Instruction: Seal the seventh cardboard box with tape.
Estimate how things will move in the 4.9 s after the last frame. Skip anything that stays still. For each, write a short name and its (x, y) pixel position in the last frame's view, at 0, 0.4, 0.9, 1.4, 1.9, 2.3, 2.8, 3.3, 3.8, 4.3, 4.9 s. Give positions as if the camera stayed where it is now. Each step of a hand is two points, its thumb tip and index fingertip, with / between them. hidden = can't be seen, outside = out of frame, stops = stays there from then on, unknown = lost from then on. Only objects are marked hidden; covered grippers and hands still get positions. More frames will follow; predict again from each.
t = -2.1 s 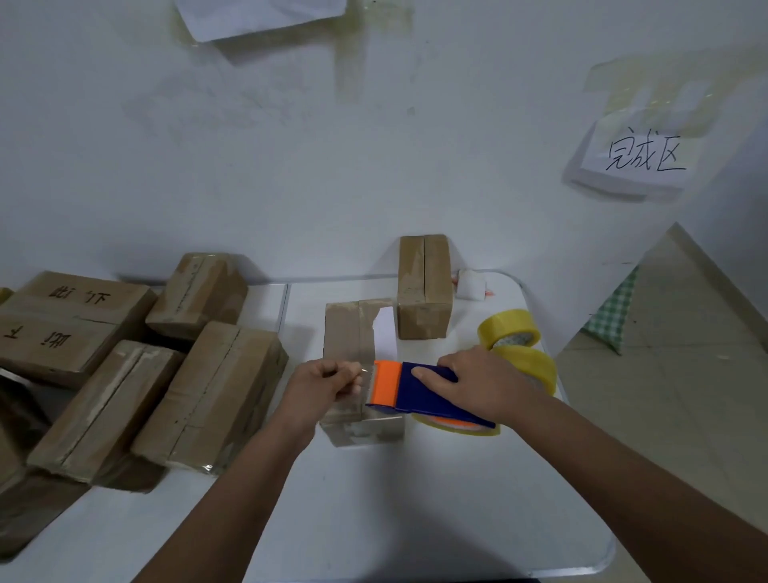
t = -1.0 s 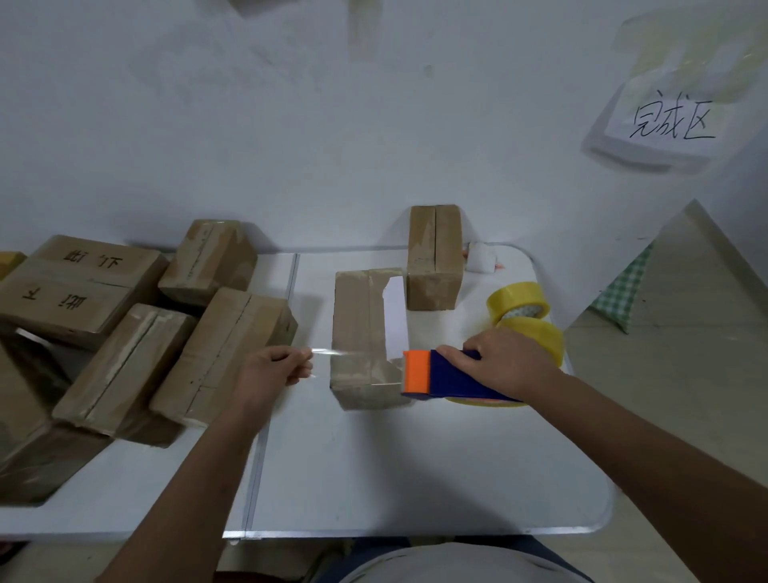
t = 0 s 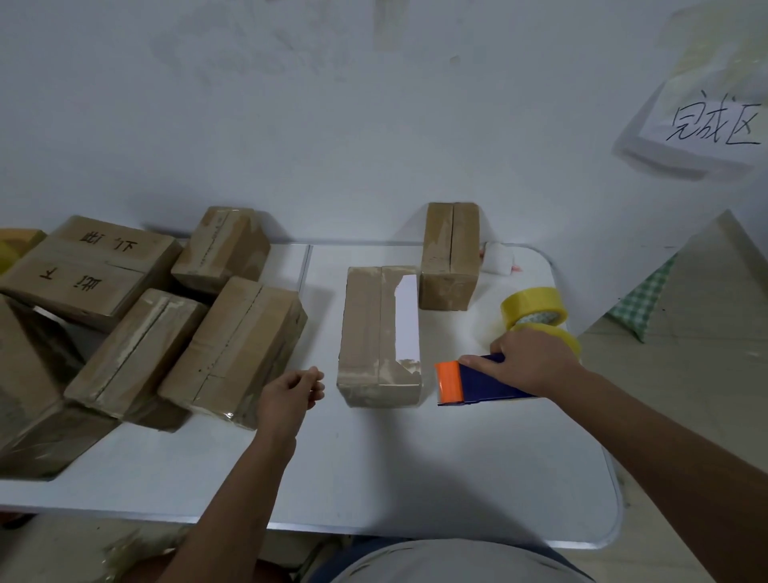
cardboard box with white label: (380, 335) (380, 335) (373, 325) (371, 327) (371, 327) (371, 327) (373, 325) (374, 326) (372, 328) (364, 328) (363, 331)
orange and blue tape dispenser: (490, 382) (481, 379) (453, 390) (452, 392) (451, 391) (448, 390) (451, 391) (473, 396) (493, 395) (484, 385) (475, 379)
left hand: (312, 371)/(322, 378) (352, 371)/(329, 377) (335, 359)/(312, 360) (297, 354)/(311, 363) (296, 352)/(309, 360) (293, 382)/(320, 350) (392, 361)/(408, 329) (399, 361)/(406, 329) (402, 362)/(407, 328) (408, 366)/(400, 329) (406, 367)/(401, 326)
right hand: (462, 355)/(502, 370) (453, 353)/(491, 368) (431, 366)/(472, 386) (430, 364)/(469, 385) (429, 366)/(466, 381) (429, 364)/(469, 385) (432, 365)/(471, 389) (459, 373)/(497, 393) (478, 370)/(512, 391) (475, 364)/(500, 369) (461, 359)/(487, 371)

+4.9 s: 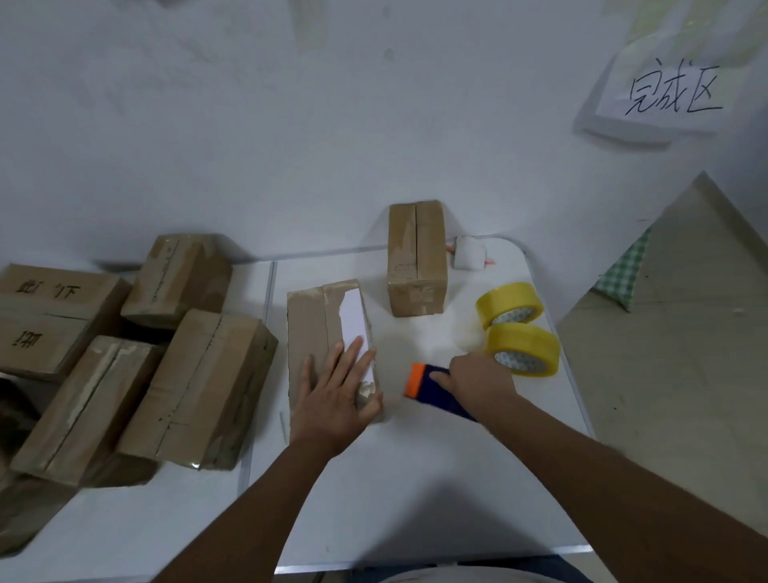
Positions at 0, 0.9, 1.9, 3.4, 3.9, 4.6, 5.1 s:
cardboard box with white label: (331, 353) (313, 371) (315, 378) (316, 374) (317, 370) (314, 370) (315, 376)
orange and blue tape dispenser: (454, 391) (433, 380) stops
left hand: (378, 390)/(369, 346) (341, 395)/(352, 363) (348, 439)/(351, 377) (352, 437)/(351, 379) (351, 437)/(351, 384) (350, 437)/(350, 384) (336, 435)/(350, 383)
right hand: (436, 372)/(465, 382) (379, 422)/(372, 438) (392, 427)/(405, 411) (388, 401)/(391, 384) (366, 398)/(364, 377) (351, 408)/(360, 386) (347, 410)/(361, 381)

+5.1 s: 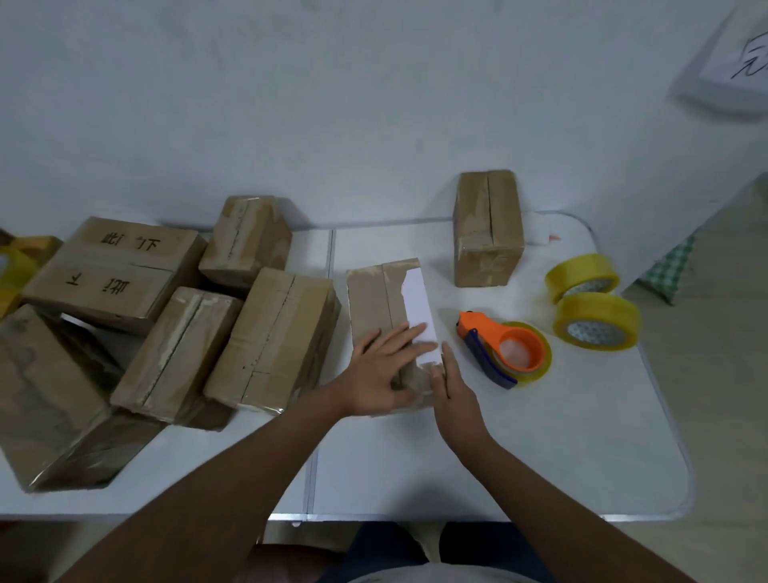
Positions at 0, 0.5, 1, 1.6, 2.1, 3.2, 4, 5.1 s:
cardboard box with white label: (392, 334) (390, 338) (394, 339) (394, 337) (397, 335) (397, 335) (387, 336) (386, 315)
left hand: (421, 388)/(434, 340) (326, 389)/(340, 388) (334, 400)/(342, 400) (338, 391)/(347, 398) (355, 387)/(354, 383) (365, 410)/(355, 383) (333, 361)/(323, 323) (378, 346)/(363, 309)
right hand: (433, 365)/(441, 340) (364, 408)/(357, 347) (363, 400)/(367, 350) (362, 403)/(366, 351) (363, 402)/(368, 351) (371, 413)/(369, 350) (402, 355)/(406, 320) (429, 290)/(443, 265)

